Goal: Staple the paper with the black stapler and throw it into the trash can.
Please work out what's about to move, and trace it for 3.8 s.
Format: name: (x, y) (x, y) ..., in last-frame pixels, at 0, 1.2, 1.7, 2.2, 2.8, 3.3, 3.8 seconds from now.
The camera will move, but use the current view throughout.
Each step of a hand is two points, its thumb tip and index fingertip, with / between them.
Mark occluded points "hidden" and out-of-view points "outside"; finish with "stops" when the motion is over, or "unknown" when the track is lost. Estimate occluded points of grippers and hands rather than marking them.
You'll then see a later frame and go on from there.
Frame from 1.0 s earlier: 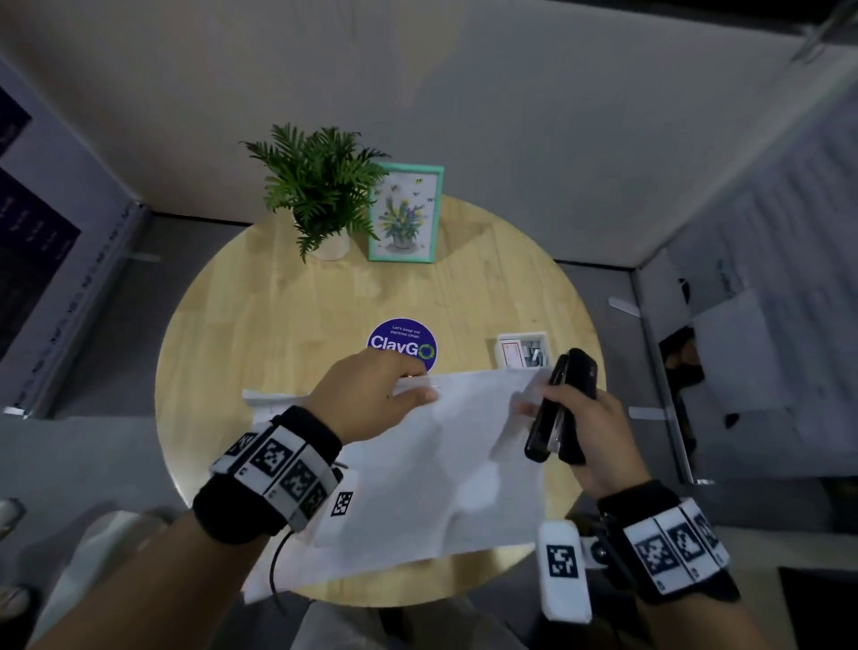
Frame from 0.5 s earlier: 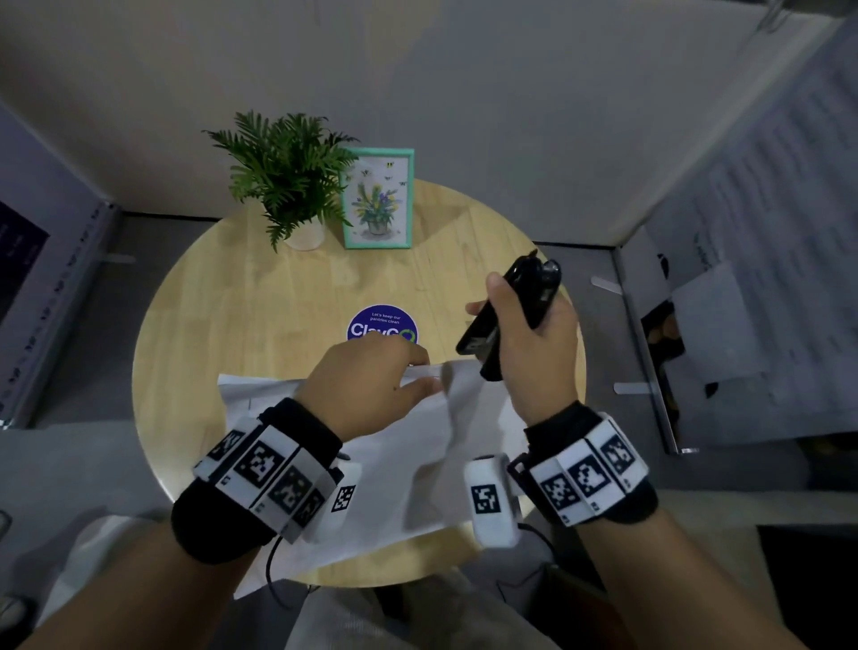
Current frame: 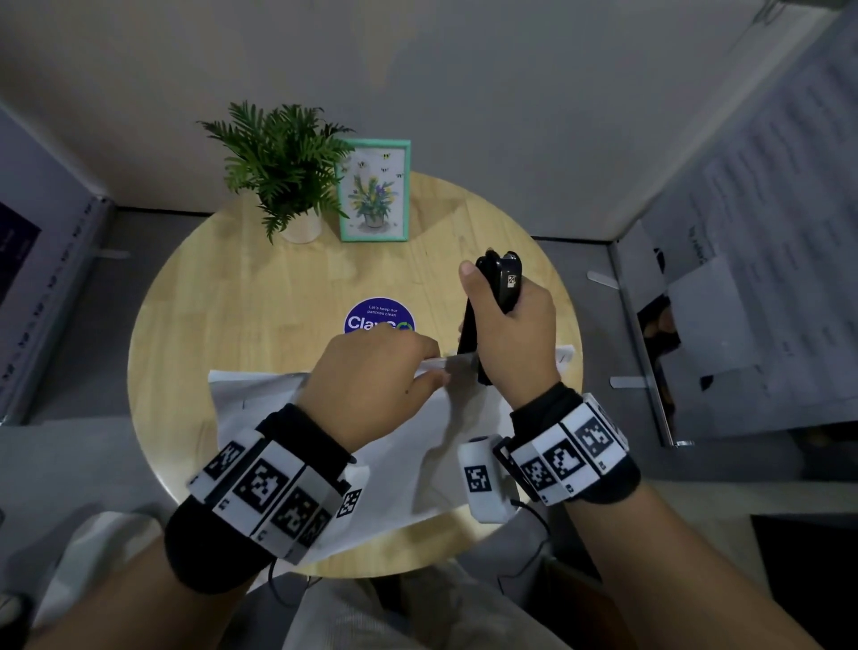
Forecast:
white sheet of paper: (391, 458) (446, 356) (472, 347) (341, 328) (277, 388) (158, 370) outside
black stapler: (491, 311) (508, 377) (516, 370) (485, 325) (425, 383) stops
left hand: (453, 360)/(425, 371) (414, 402)/(445, 367) (417, 408)/(452, 359) (256, 402)/(270, 408) (184, 437)/(200, 452) outside outside
right hand: (467, 258)/(478, 315) (464, 357)/(480, 341) (486, 342)/(491, 332) (459, 310)/(468, 313) (394, 347)/(411, 300) (297, 290)/(289, 295) (218, 364)/(248, 318)

